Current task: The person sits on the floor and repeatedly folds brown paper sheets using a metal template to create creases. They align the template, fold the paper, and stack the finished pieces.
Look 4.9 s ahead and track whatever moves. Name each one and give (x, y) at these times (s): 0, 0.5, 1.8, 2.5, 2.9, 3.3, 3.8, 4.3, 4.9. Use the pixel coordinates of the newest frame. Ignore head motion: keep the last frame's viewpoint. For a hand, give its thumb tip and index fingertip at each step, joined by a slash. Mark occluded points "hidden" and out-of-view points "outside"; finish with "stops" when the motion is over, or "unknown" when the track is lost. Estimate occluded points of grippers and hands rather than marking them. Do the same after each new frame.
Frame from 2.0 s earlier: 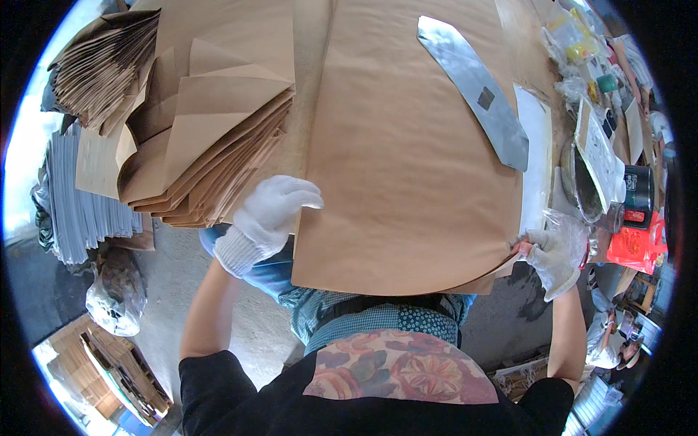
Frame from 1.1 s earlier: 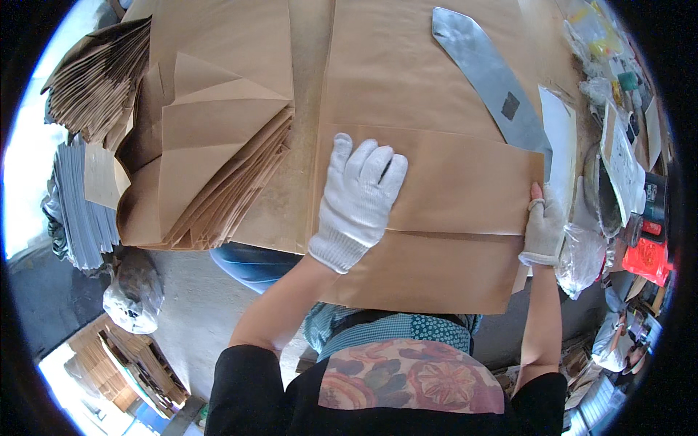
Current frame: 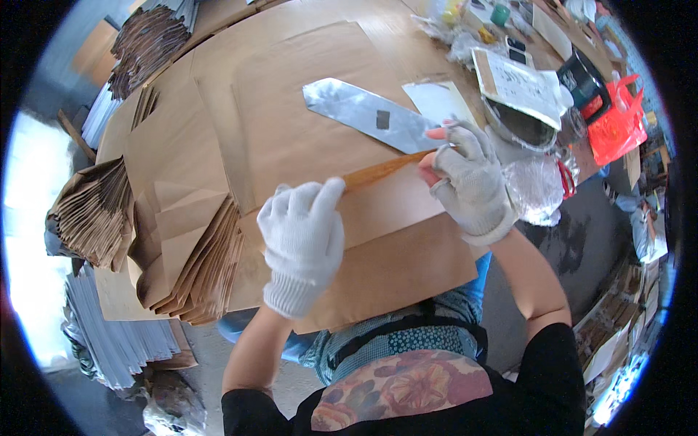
flat metal template with pointed ends: (371, 113) (371, 113) (371, 113) (371, 113) (371, 113) (371, 113) (381, 115) (386, 234) (371, 243)
brown paper bag sheet: (344, 163) (355, 184) (362, 224) (339, 209) (343, 200) (352, 189) (349, 170) (342, 192) (345, 204)
left hand: (326, 217)/(338, 183) (384, 300)/(379, 290) (379, 188)/(356, 192) (301, 241)/(291, 211) (323, 248)/(298, 213) (357, 212)/(333, 174) (346, 252)/(321, 215) (313, 288)/(302, 260) (318, 298)/(315, 279)
right hand: (428, 174)/(433, 165) (407, 212)/(402, 194) (427, 251)/(422, 220) (391, 224)/(383, 180) (398, 313)/(379, 309) (398, 317)/(378, 313) (441, 141)/(456, 129) (474, 192)/(470, 182) (445, 194)/(445, 183)

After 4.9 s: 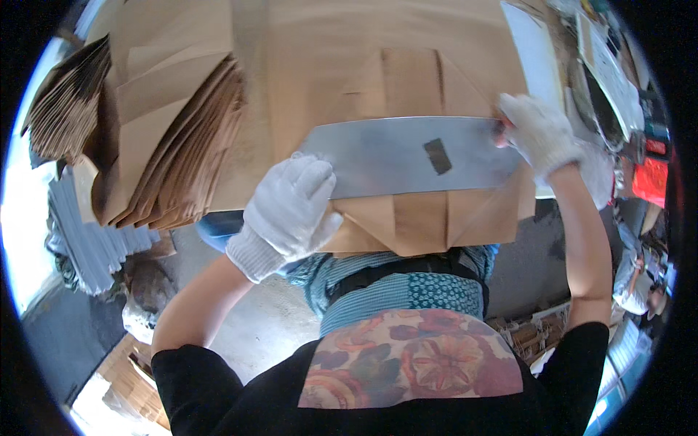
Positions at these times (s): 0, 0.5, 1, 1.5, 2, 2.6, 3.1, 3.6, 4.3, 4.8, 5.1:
flat metal template with pointed ends: (409, 156) (407, 158) (413, 122) (478, 158) (478, 158) (334, 160) (414, 118) (439, 17) stops
brown paper bag sheet: (393, 98) (410, 96) (407, 97) (394, 94) (405, 86) (405, 56) (362, 43) (167, 74) (149, 61) stops
brown paper bag sheet: hidden hidden hidden hidden hidden hidden hidden (373, 51) (396, 84) (399, 82) (398, 91)
left hand: (328, 211)/(331, 187) (356, 209)/(359, 195) (363, 148)/(343, 84) (359, 153)/(380, 131) (371, 157)/(367, 117) (314, 151)/(310, 124) (269, 113)/(280, 129) (78, 148)/(89, 154) (280, 191)/(285, 176) (297, 115)/(286, 117) (357, 121)/(349, 94)
right hand: (507, 132)/(512, 121) (500, 192)/(499, 161) (479, 166)/(480, 102) (479, 170)/(474, 123) (420, 148)/(407, 119) (485, 133)/(479, 109) (517, 122)/(519, 102) (544, 104)/(550, 75) (556, 159)/(562, 151) (520, 102)/(522, 97) (516, 106)/(518, 108)

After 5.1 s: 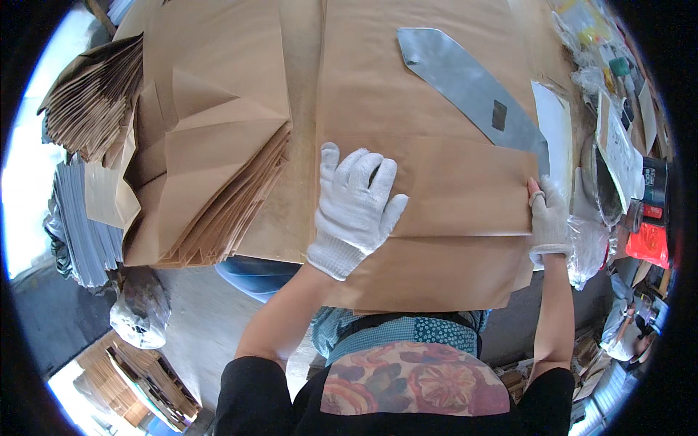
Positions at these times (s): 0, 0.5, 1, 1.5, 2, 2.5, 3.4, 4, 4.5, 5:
flat metal template with pointed ends: (478, 95) (478, 95) (478, 95) (478, 95) (478, 95) (478, 95) (478, 95) (478, 95) (478, 95) (505, 97)
brown paper bag sheet: (423, 153) (420, 146) (435, 130) (443, 160) (430, 155) (423, 188) (416, 174) (428, 176) (441, 156) (436, 153)
left hand: (393, 194)/(391, 171) (387, 170)/(381, 161) (426, 189)/(457, 146) (443, 310)/(445, 307) (477, 240)/(478, 216) (483, 189)/(454, 185) (403, 188)/(413, 148) (380, 208)/(364, 157) (445, 177)/(436, 123) (383, 235)/(377, 189)
right hand: (530, 187)/(531, 186) (478, 179)/(483, 161) (537, 197)/(549, 188) (512, 251)/(518, 235) (530, 231)/(529, 222) (491, 254)/(506, 225) (467, 234)/(492, 187) (428, 293)/(414, 279) (435, 279)/(425, 265) (567, 166)/(572, 154)

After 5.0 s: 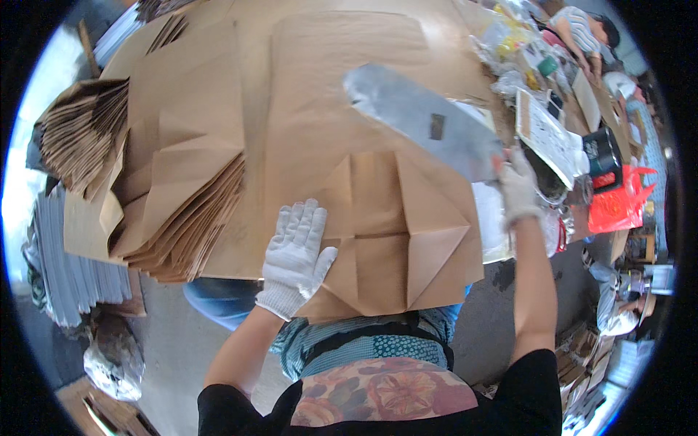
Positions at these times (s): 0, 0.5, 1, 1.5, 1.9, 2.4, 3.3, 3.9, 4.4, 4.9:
flat metal template with pointed ends: (425, 120) (375, 234) (370, 235) (369, 235) (375, 209) (429, 233) (429, 233) (371, 221) (387, 141) (387, 141)
brown paper bag sheet: (365, 174) (359, 186) (358, 193) (370, 193) (367, 189) (361, 187) (372, 169) (350, 147) (156, 122) (186, 135)
brown paper bag sheet: hidden hidden hidden hidden hidden hidden hidden hidden (348, 158) (366, 176)
left hand: (330, 252)/(318, 210) (296, 267)/(295, 250) (320, 284)/(329, 263) (336, 270)/(336, 262) (341, 225)/(330, 178) (333, 233)/(350, 216) (357, 227)/(356, 202) (276, 213)/(290, 224) (76, 156)/(87, 165) (105, 235)/(90, 228)
right hand: (493, 162)/(499, 152) (458, 218)/(462, 208) (448, 201)/(445, 190) (444, 257)/(446, 236) (432, 239)/(428, 181) (432, 243)/(426, 208) (374, 217)/(369, 193) (446, 223)/(455, 200) (493, 162)/(495, 141) (469, 302)/(465, 273)

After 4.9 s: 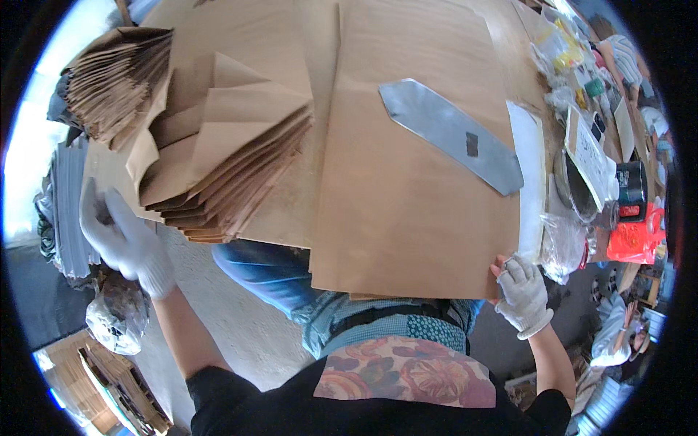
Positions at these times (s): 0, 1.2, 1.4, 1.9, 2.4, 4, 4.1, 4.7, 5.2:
brown paper bag sheet: (414, 158) (407, 169) (411, 168) (402, 165) (402, 163) (387, 196) (386, 196) (392, 187) (398, 183)
left hand: (130, 188)/(112, 180) (377, 187)/(378, 162) (390, 189)/(384, 169) (373, 168)/(378, 153) (405, 224)/(435, 201) (450, 179)/(424, 171) (450, 178)/(424, 170) (367, 179)/(374, 155) (367, 204)/(357, 164)
right hand: (494, 298)/(497, 269) (505, 181)/(505, 181) (495, 185)/(504, 165) (484, 178)/(491, 161) (494, 209)/(502, 205) (456, 254)/(461, 227) (448, 263)/(450, 239) (444, 226)/(462, 180) (417, 281)/(403, 266)

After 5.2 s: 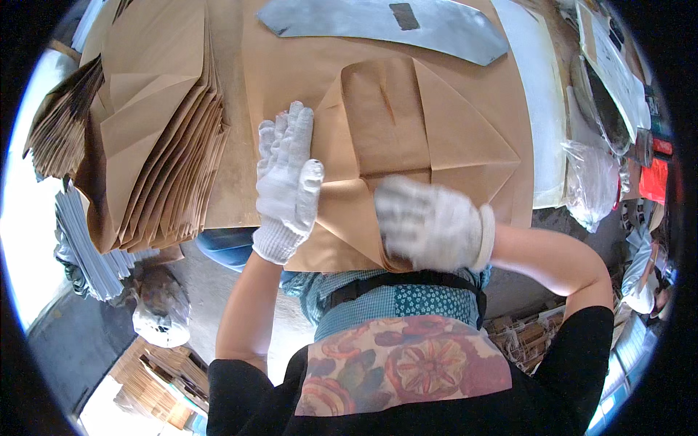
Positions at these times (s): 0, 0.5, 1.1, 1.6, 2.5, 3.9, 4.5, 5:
flat metal template with pointed ends: (386, 20) (386, 20) (386, 20) (386, 20) (386, 20) (400, 8) (399, 167) (391, 172)
brown paper bag sheet: (382, 114) (373, 107) (341, 132) (344, 108) (378, 105) (381, 80) (361, 115) (361, 115)
left hand: (322, 161)/(302, 115) (392, 126)/(360, 67) (242, 105)/(270, 76) (320, 154)/(307, 109) (387, 143)/(360, 84) (340, 193)/(317, 147) (309, 212)/(303, 188) (307, 222)/(304, 202)
right hand: (408, 241)/(385, 225) (414, 248)/(393, 237) (333, 167)/(335, 140) (379, 172)/(368, 151) (431, 201)/(418, 179) (482, 57)/(508, 38) (515, 150)/(520, 139) (500, 141)/(502, 125)

